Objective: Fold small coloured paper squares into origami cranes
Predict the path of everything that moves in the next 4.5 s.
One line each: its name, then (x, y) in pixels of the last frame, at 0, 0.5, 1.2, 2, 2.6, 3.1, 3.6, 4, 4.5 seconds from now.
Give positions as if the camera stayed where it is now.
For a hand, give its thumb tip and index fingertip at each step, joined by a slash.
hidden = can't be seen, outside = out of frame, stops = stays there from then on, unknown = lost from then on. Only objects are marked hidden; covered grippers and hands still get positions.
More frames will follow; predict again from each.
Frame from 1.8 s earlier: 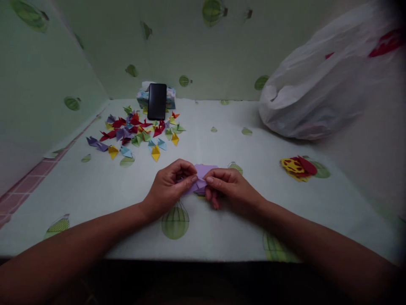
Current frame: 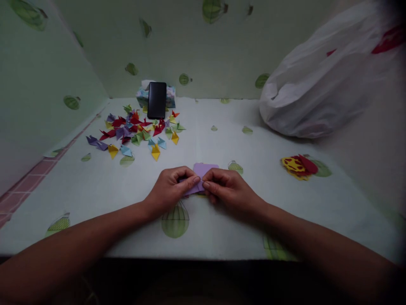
purple folded origami paper: (197, 186) (197, 182) (203, 179) (203, 188) (203, 188) stops
left hand: (200, 178)/(197, 186) (198, 172)/(196, 181) (202, 181)/(197, 183) (205, 186)/(200, 182) (200, 182)/(197, 179) (197, 178)/(196, 175) (199, 177)/(192, 173) (199, 178)/(194, 177) (204, 178)/(199, 186)
right hand: (203, 183)/(207, 191) (204, 179)/(213, 189) (210, 174)/(208, 179) (204, 182)/(208, 179) (208, 184)/(208, 182) (213, 185)/(208, 191) (211, 182)/(209, 180) (204, 178)/(207, 187) (205, 177)/(209, 187)

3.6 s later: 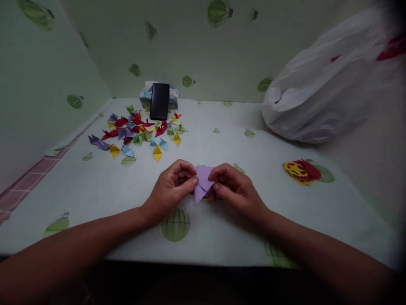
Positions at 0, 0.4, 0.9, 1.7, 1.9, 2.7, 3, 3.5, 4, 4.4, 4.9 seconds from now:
left hand: (201, 180)/(194, 176) (200, 181)/(196, 180) (206, 181)/(201, 189) (206, 182)/(202, 187) (205, 182)/(202, 187) (204, 180)/(203, 178) (204, 179)/(202, 184) (207, 182)/(203, 187) (206, 182)/(199, 189) (203, 178)/(201, 189) (204, 181)/(201, 185)
right hand: (213, 186)/(212, 184) (206, 181)/(209, 190) (207, 181)/(210, 191) (208, 179)/(214, 192) (210, 175)/(213, 190) (210, 181)/(214, 187) (209, 183)/(214, 190) (210, 185)/(213, 193) (209, 178)/(208, 190) (208, 181)/(214, 193) (209, 179)/(215, 193)

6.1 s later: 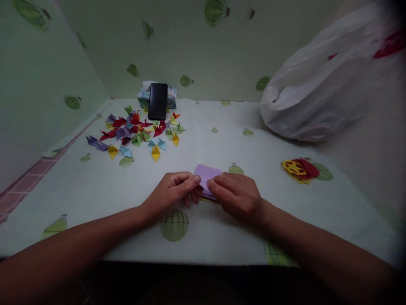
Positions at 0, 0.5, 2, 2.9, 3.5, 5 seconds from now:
purple folded origami paper: (204, 186) (203, 184) (204, 188) (203, 189) (201, 193) (202, 183)
left hand: (201, 177)/(200, 193) (202, 181)/(198, 190) (207, 182)/(202, 188) (206, 182)/(202, 188) (204, 186)/(198, 191) (203, 176)/(196, 188)
right hand: (211, 187)/(208, 192) (205, 178)/(209, 185) (207, 184)/(214, 190) (207, 187)/(210, 191) (204, 185)/(207, 193) (204, 184)/(209, 192)

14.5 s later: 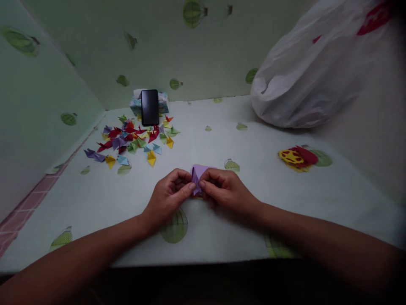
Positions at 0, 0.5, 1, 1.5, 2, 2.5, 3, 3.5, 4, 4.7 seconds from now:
purple folded origami paper: (197, 181) (192, 173) (193, 179) (199, 180) (197, 179) (198, 179) (193, 181) (197, 184) (197, 183) (198, 179)
left hand: (197, 185)/(193, 183) (189, 176)/(188, 175) (193, 180)/(191, 188) (199, 187)/(198, 185) (198, 187)/(199, 187) (198, 187)/(199, 187) (192, 187)/(186, 193) (193, 194)/(189, 202) (194, 183)/(190, 186) (192, 180)/(189, 181)
right hand: (199, 184)/(205, 192) (199, 176)/(206, 186) (196, 179)/(203, 184) (199, 176)/(204, 187) (199, 176)/(205, 188) (198, 176)/(205, 187) (194, 186)/(199, 177) (194, 194)/(194, 178) (198, 182)/(195, 180) (201, 175)/(202, 181)

